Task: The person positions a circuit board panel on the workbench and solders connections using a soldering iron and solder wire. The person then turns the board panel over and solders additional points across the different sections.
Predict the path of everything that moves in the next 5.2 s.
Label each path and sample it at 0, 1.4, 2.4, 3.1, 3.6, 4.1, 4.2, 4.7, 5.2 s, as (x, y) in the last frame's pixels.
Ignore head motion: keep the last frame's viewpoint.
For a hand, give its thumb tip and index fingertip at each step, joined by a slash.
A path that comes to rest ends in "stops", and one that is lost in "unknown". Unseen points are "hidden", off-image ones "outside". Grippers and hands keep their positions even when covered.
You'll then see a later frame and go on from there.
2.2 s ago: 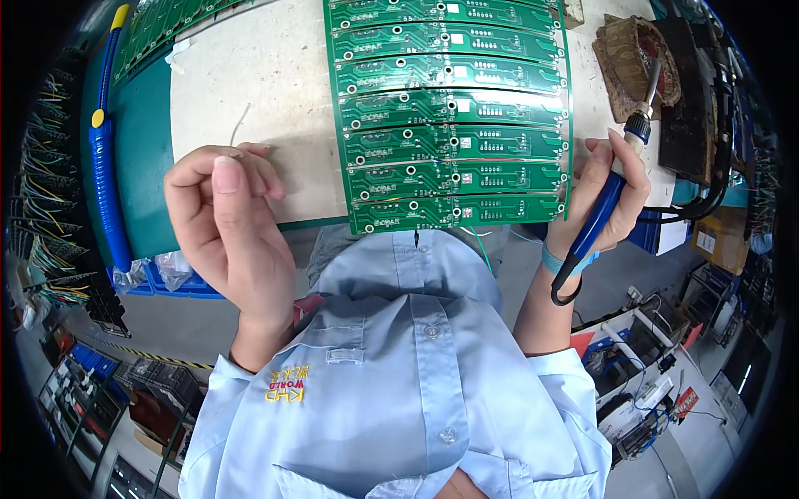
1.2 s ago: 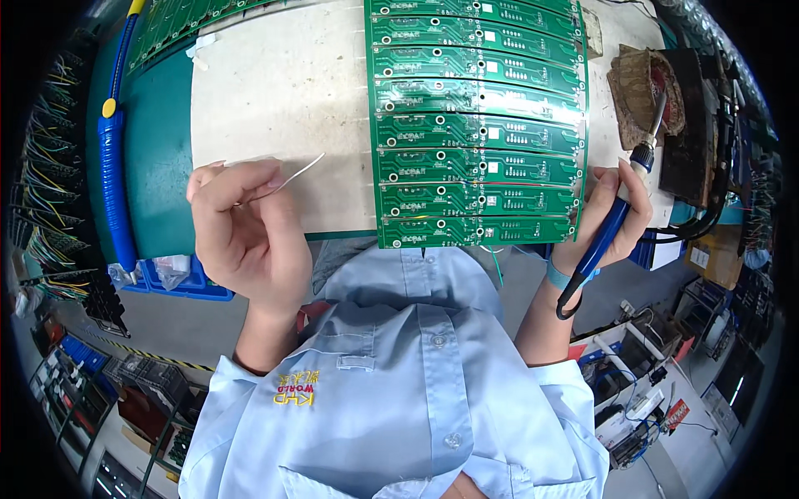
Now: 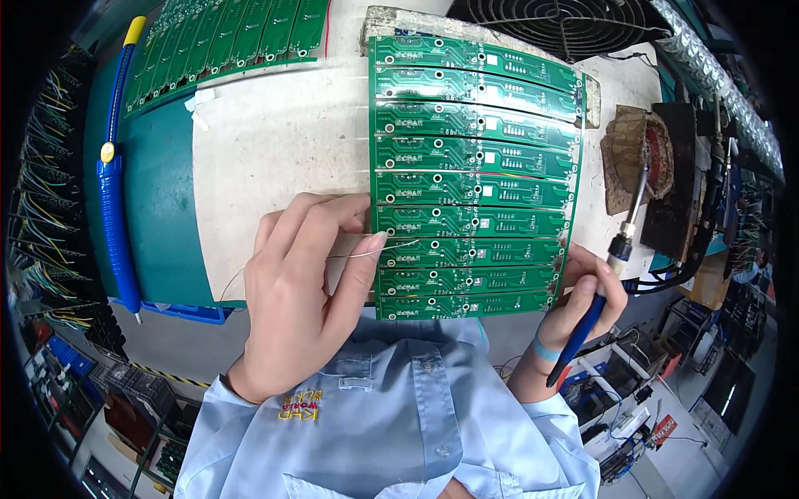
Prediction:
green circuit board panel: (477, 177) (464, 196) (464, 196) (464, 196) (464, 196) (473, 214) (479, 225) (560, 392) (545, 428)
blue soldering iron: (612, 269) (533, 326) (483, 327) (627, 237) (629, 250) (625, 264) (631, 284) (685, 338) (662, 295)
thin solder wire: (362, 254) (351, 215) (373, 220) (357, 226) (343, 231) (352, 172) (352, 180) (384, 440) (318, 416)
left hand: (358, 240)/(356, 211) (340, 230)/(325, 219) (362, 226)/(361, 230) (350, 232)/(346, 234) (346, 229)/(346, 213) (380, 213)/(369, 144) (363, 197)/(339, 136) (418, 429)/(367, 438) (453, 460)/(454, 471)
right hand: (572, 271)/(586, 267) (516, 360)/(531, 330) (472, 347)/(480, 322) (610, 232)/(630, 211) (608, 248)/(621, 234) (557, 267)/(599, 279) (562, 281)/(605, 297) (630, 334)/(672, 343) (603, 347)/(639, 310)

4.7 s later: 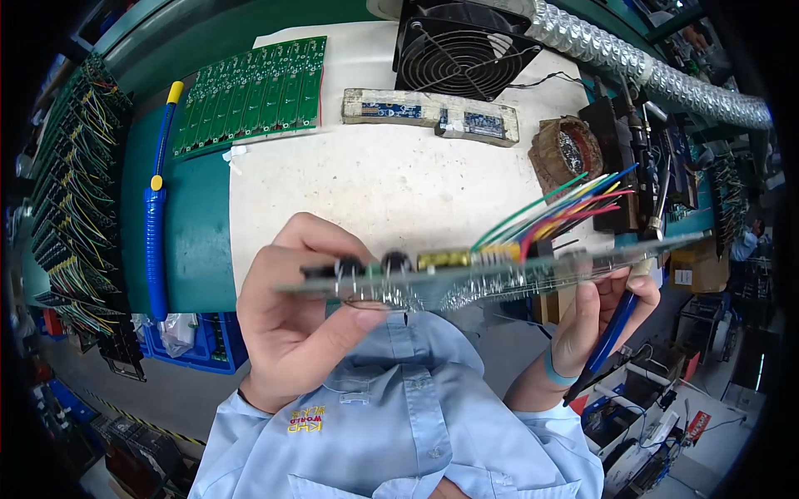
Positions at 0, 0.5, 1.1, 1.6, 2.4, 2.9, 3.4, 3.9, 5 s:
green circuit board panel: (481, 277) (514, 362) (498, 350) (507, 355) (461, 263) (462, 290) (466, 297) (466, 304) (507, 301)
blue soldering iron: (640, 272) (617, 256) (614, 261) (610, 253) (624, 262) (629, 269) (638, 264) (626, 249) (613, 235)
thin solder wire: (356, 301) (316, 341) (323, 351) (316, 351) hidden hidden hidden (343, 234) (323, 312)
left hand: (383, 312)/(341, 272) (435, 401)/(435, 406) (435, 419)/(432, 421) (434, 404)/(430, 408) (375, 300)/(345, 252) (372, 277)/(364, 233) (373, 265)/(381, 229) (374, 258)/(389, 229) (437, 367)/(430, 356)
right hand: (584, 284)/(632, 284) (577, 320)/(600, 277) (584, 333)/(609, 278) (584, 317)/(597, 273) (566, 267)/(617, 254) (576, 285)/(631, 266) (587, 292)/(642, 269) (580, 280)/(628, 250) (584, 289)/(615, 248)

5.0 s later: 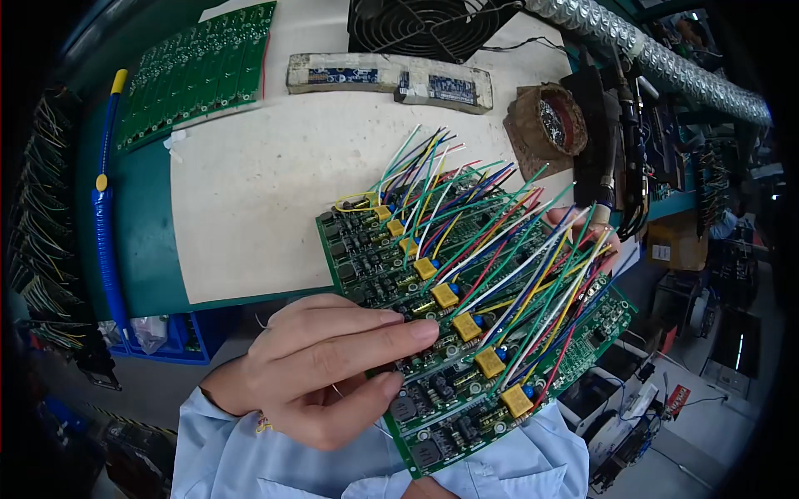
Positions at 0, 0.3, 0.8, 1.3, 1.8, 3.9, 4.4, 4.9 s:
green circuit board panel: (477, 303) (466, 310) (488, 305) (385, 188) (355, 225) (357, 217) stops
blue soldering iron: (601, 215) (603, 214) (607, 196) (557, 249) (460, 272) (409, 282) stops
thin solder wire: (261, 323) (262, 333) (346, 421) (269, 140) (284, 150) stops
left hand: (397, 377)/(387, 369) (391, 381)/(383, 392) (381, 348)/(375, 348) (314, 174)/(300, 162) (309, 193)/(302, 179) (306, 198)/(300, 172) stops
right hand: (567, 275)/(603, 229) (557, 260)/(600, 223) (578, 223)/(603, 202) (562, 313)/(572, 249) (457, 303)/(444, 285) (410, 296)/(395, 289) unknown

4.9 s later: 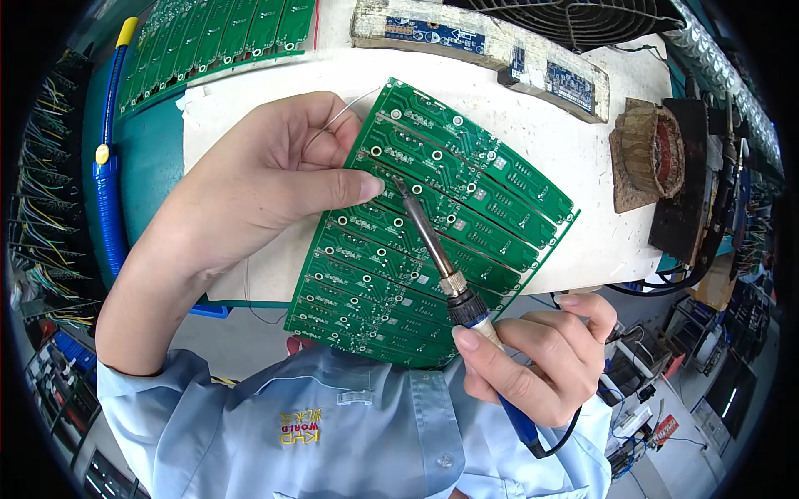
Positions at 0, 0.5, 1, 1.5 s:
green circuit board panel: (429, 233) (426, 236) (454, 237) (476, 196)
blue soldering iron: (478, 324) (642, 238) (655, 275) (648, 226)
thin solder wire: (335, 120) (332, 123) (326, 86) (318, 81)
left hand: (362, 196)/(356, 160) (369, 188)/(359, 166) (376, 171)/(360, 146) (383, 136)/(356, 130)
right hand: (469, 335)/(461, 336) (645, 253)/(662, 232) (599, 287)/(645, 273) (595, 222)/(647, 223)

